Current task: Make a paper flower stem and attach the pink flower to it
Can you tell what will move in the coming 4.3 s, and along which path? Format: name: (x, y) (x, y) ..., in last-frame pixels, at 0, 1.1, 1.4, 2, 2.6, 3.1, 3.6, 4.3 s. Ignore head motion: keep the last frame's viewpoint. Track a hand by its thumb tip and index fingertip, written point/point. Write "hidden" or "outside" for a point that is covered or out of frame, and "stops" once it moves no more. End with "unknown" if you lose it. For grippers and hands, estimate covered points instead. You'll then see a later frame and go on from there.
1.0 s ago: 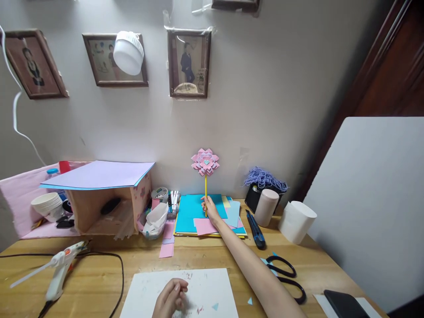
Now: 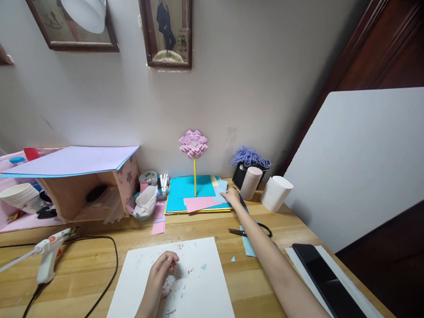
light blue paper strip: (221, 190) (200, 219) (199, 233) (199, 241) (195, 246) (202, 201) (201, 170) (201, 165)
left hand: (174, 254)/(177, 262) (179, 248)/(177, 238) (189, 226)/(190, 232) (187, 235)/(188, 240) (185, 240)/(184, 245) (182, 214)/(179, 208) (194, 167)/(194, 168) (196, 161)/(197, 164)
right hand: (220, 193)/(224, 194) (202, 216)/(205, 215) (203, 221)/(205, 226) (222, 202)/(219, 207) (205, 218)/(205, 221) (204, 195)/(200, 198) (205, 167)/(204, 169) (204, 160)/(202, 157)

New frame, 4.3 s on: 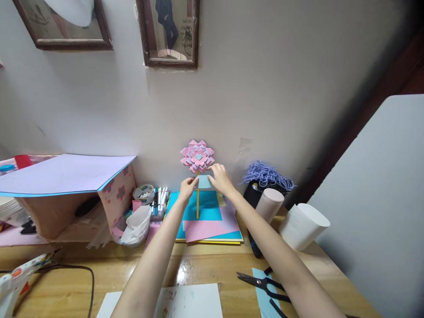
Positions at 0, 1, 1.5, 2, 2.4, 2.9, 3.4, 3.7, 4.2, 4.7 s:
pink paper flower with yellow stem: (197, 157) (160, 184) (146, 188) (153, 190) (152, 191) (139, 195) (101, 213) (95, 213) (81, 218) (73, 224)
light blue paper strip: (205, 182) (185, 218) (186, 229) (180, 232) (179, 229) (177, 229) (194, 233) (215, 248) (221, 263) (200, 238)
left hand: (200, 177)/(200, 180) (174, 221)/(182, 219) (163, 230)/(165, 224) (166, 235)/(168, 234) (170, 237)/(170, 231) (168, 243)/(167, 236) (170, 266)/(164, 252) (171, 269)/(168, 259) (165, 269)/(166, 261) (166, 267)/(163, 261)
right hand: (209, 176)/(207, 172) (184, 233)/(190, 231) (174, 255)/(168, 263) (174, 257)/(172, 267) (173, 257)/(170, 262) (177, 258)/(177, 262) (182, 270)/(182, 274) (181, 274)/(182, 279) (176, 280)/(178, 280) (177, 281)/(179, 285)

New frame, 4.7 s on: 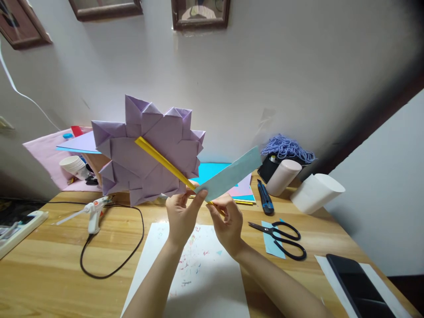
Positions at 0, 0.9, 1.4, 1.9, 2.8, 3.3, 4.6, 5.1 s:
pink paper flower with yellow stem: (151, 153) (157, 150) (170, 146) (182, 141) (164, 167) (142, 203) (147, 214) (148, 215)
light blue paper strip: (229, 176) (231, 174) (227, 193) (193, 211) (176, 221) (158, 247) (165, 260) (167, 262)
left hand: (205, 191)/(202, 189) (200, 185)/(200, 194) (198, 182)/(203, 178) (198, 179)/(207, 172) (184, 194)/(189, 191) (168, 220)/(170, 224) (172, 229)/(173, 228) (173, 229)/(174, 228)
right hand: (209, 206)/(211, 207) (210, 201)/(213, 198) (210, 199)/(204, 201) (215, 197)/(206, 184) (205, 202)/(192, 193) (183, 232)/(170, 225) (178, 234)/(179, 231) (178, 235)/(179, 232)

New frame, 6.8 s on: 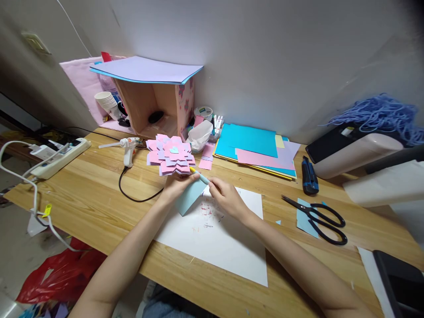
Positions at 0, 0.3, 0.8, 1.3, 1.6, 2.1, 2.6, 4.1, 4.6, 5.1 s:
pink paper flower with yellow stem: (172, 155) (172, 154) (171, 155) (173, 156) (177, 150) (171, 157) (170, 161) (186, 163) (188, 164) (188, 158)
light blue paper strip: (190, 196) (191, 197) (190, 199) (194, 200) (195, 195) (193, 196) (191, 199) (190, 208) (189, 210) (192, 203)
left hand: (199, 174)/(196, 174) (200, 174)/(196, 174) (200, 173)/(197, 175) (202, 174)/(197, 181) (200, 172)/(200, 177) (194, 173)/(191, 171) (192, 177)/(185, 171) (203, 188)/(201, 182) (202, 190)/(199, 183) (203, 195)/(200, 192)
right hand: (210, 184)/(204, 188) (209, 184)/(206, 189) (210, 184)/(205, 183) (210, 185)/(205, 181) (214, 181)/(206, 179) (211, 184)/(204, 188) (208, 185)/(206, 196) (207, 197)/(205, 195) (208, 202)/(205, 209) (210, 199)/(203, 204)

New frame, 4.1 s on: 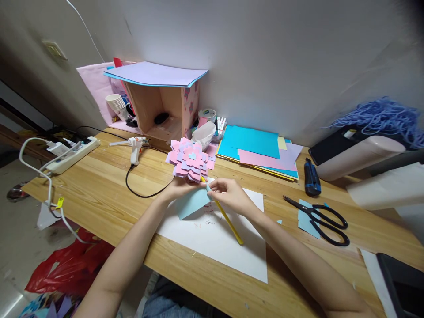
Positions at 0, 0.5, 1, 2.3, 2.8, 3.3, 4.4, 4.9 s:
pink paper flower with yellow stem: (189, 161) (192, 162) (192, 156) (199, 141) (204, 138) (211, 136) stops
light blue paper strip: (193, 203) (192, 205) (195, 198) (194, 181) (196, 178) (202, 175) (208, 176) (208, 175)
white hot glue gun: (136, 145) (136, 145) (136, 145) (130, 147) (131, 149) (162, 179) (185, 176) (184, 176)
left hand: (205, 185)/(204, 180) (205, 186)/(202, 180) (205, 191)/(203, 188) (135, 156)/(137, 160) (132, 157)/(144, 158) (161, 195)/(171, 204) (185, 193)/(191, 202) (183, 193)/(193, 197)
right hand: (210, 193)/(207, 191) (210, 197)/(207, 204) (212, 195)/(205, 199) (207, 182)/(200, 181) (211, 180)/(203, 178) (213, 178)/(206, 175) stops

